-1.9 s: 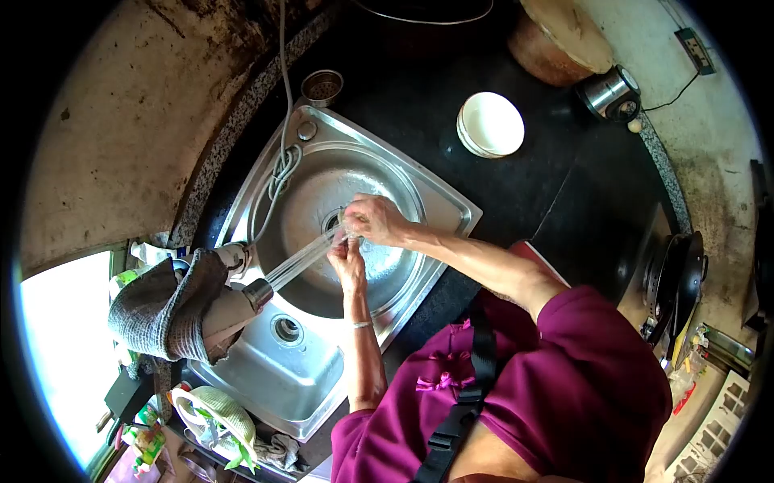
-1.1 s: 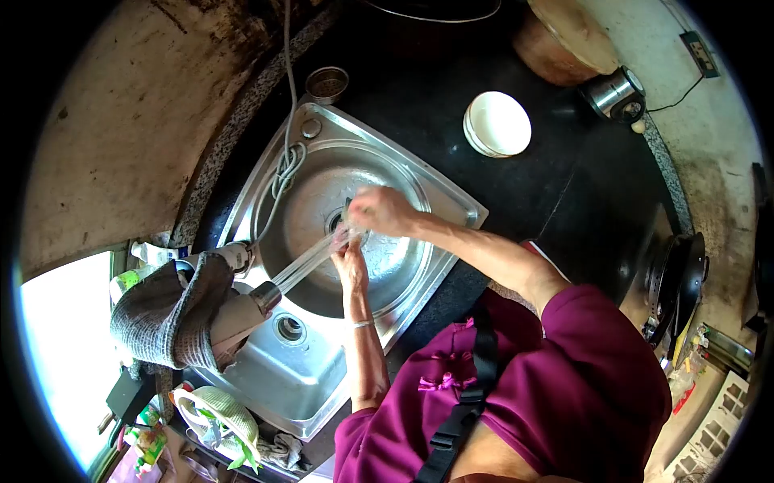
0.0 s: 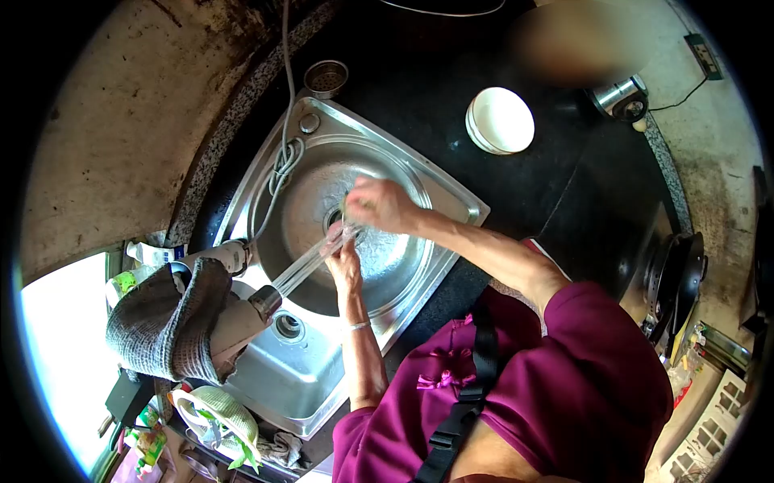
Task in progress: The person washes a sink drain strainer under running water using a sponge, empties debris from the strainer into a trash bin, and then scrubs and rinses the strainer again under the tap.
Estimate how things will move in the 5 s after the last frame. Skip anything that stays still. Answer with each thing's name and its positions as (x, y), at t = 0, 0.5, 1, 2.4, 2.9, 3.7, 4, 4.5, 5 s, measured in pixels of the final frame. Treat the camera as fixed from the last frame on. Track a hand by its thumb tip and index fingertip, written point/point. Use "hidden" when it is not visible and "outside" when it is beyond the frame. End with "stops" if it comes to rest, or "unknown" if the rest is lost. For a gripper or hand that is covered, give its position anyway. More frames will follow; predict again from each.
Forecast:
thin yellowish sponge: (347, 203) (386, 175) (352, 208) hidden (354, 210) (364, 198) (366, 210) (350, 223) (354, 206)
left hand: (349, 228)/(348, 223) (347, 234)/(341, 221) (349, 225)/(354, 223) (355, 232)/(351, 220) (353, 228)/(350, 220) (353, 239)/(354, 232) (351, 239)/(355, 233) (345, 237)/(353, 239) (348, 241)/(348, 236)
right hand: (352, 209)/(355, 206) (385, 166)/(378, 168) (361, 212)/(360, 203) (357, 223)/(357, 218) (355, 208)/(355, 204) (362, 197)/(364, 195) (367, 210)/(368, 208) (355, 222)/(353, 218) (352, 203)/(354, 200)

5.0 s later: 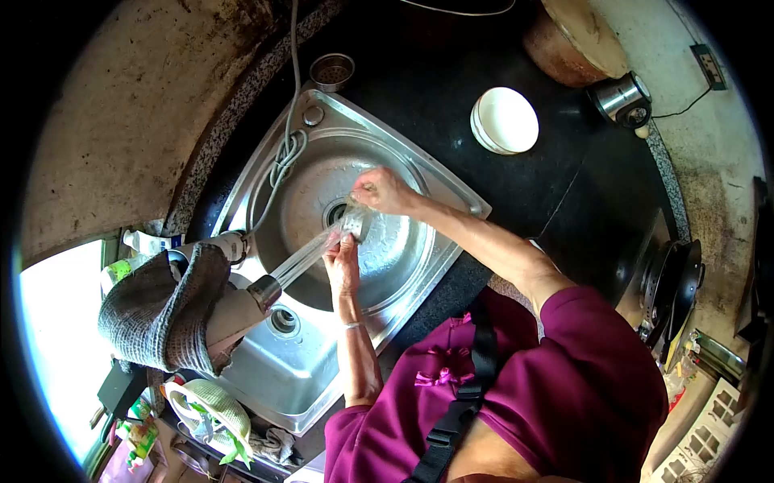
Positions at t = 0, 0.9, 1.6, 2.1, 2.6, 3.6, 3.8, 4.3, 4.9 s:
perforated metal sink strainer: (354, 222) (347, 221) (342, 215) (351, 211) (350, 225) (343, 230) (343, 234) stops
thin yellowish sponge: (356, 200) (358, 200) (342, 194) (369, 174) hidden hidden hidden (344, 204) hidden
left hand: (348, 235)/(349, 230) (330, 238)/(330, 219) (327, 232)/(334, 225) (355, 227)/(349, 222) (359, 242)/(359, 228) (323, 214)/(341, 207) (321, 216)/(339, 209) (316, 224)/(340, 215) (323, 221)/(349, 220)
right hand: (353, 197)/(355, 194) (360, 197)/(362, 198) (351, 191)/(353, 191) (369, 174)/(367, 168) (377, 229)/(368, 224) (358, 235)/(363, 229) (355, 243)/(358, 243) (359, 198)/(347, 197) (361, 243)/(365, 238)

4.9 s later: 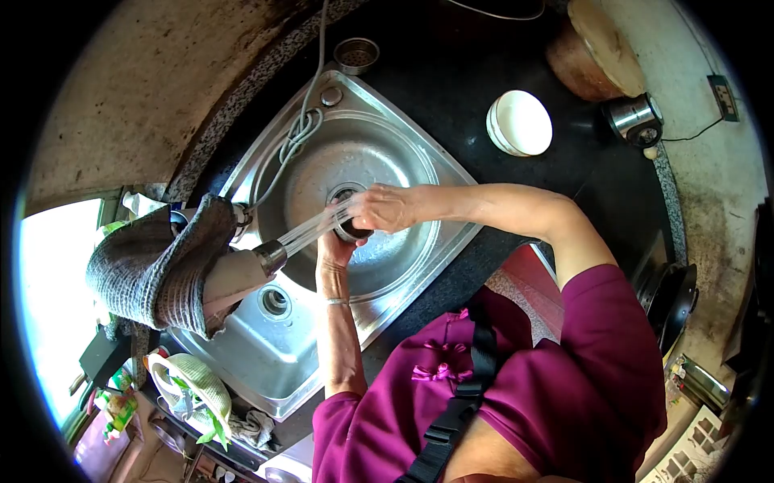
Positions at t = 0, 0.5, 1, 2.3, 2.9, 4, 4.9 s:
perforated metal sink strainer: (353, 221) (353, 219) (346, 217) (344, 211) (337, 208) (357, 222) (334, 239)
thin yellowish sponge: hidden hidden hidden (374, 205) (382, 187) (379, 192) hidden
left hand: (330, 202)/(356, 203) (333, 196)/(353, 201) (327, 198)/(353, 198) (327, 191)/(346, 192) (329, 191)/(337, 189) (379, 229)/(342, 206) (321, 245)/(332, 226)
right hand: (367, 227)/(371, 222) (369, 225)/(374, 218) (371, 202)/(361, 202) (364, 208)/(355, 202) (373, 188)/(366, 185) (366, 201)/(362, 192) (370, 214)/(366, 201)

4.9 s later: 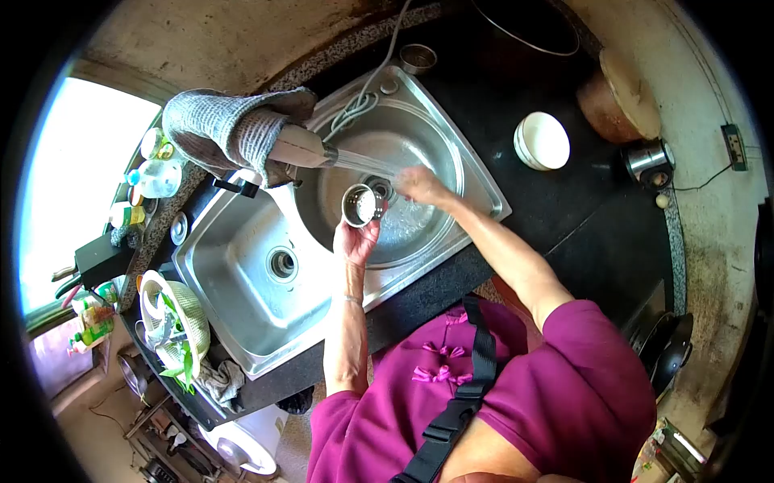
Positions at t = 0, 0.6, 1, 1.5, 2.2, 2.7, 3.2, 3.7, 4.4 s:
perforated metal sink strainer: (360, 205) (381, 190) (389, 191) (375, 189) (378, 190) (380, 189) (378, 192) (375, 193) (369, 199)
left hand: (347, 208)/(362, 194) (380, 188)/(391, 187) (395, 186)/(399, 187) (373, 192)/(382, 189) (379, 194)/(381, 176) (366, 182)/(377, 171) (361, 177)/(378, 176) (357, 178)/(374, 177) (349, 189)/(365, 187)
right hand: (398, 194)/(397, 183) (401, 174)/(390, 176) (393, 170)/(379, 172) (416, 161)/(413, 160) (380, 186)/(380, 186) (381, 187)/(373, 179) (377, 187)/(374, 181) (374, 191)/(368, 178) (409, 200)/(412, 193)

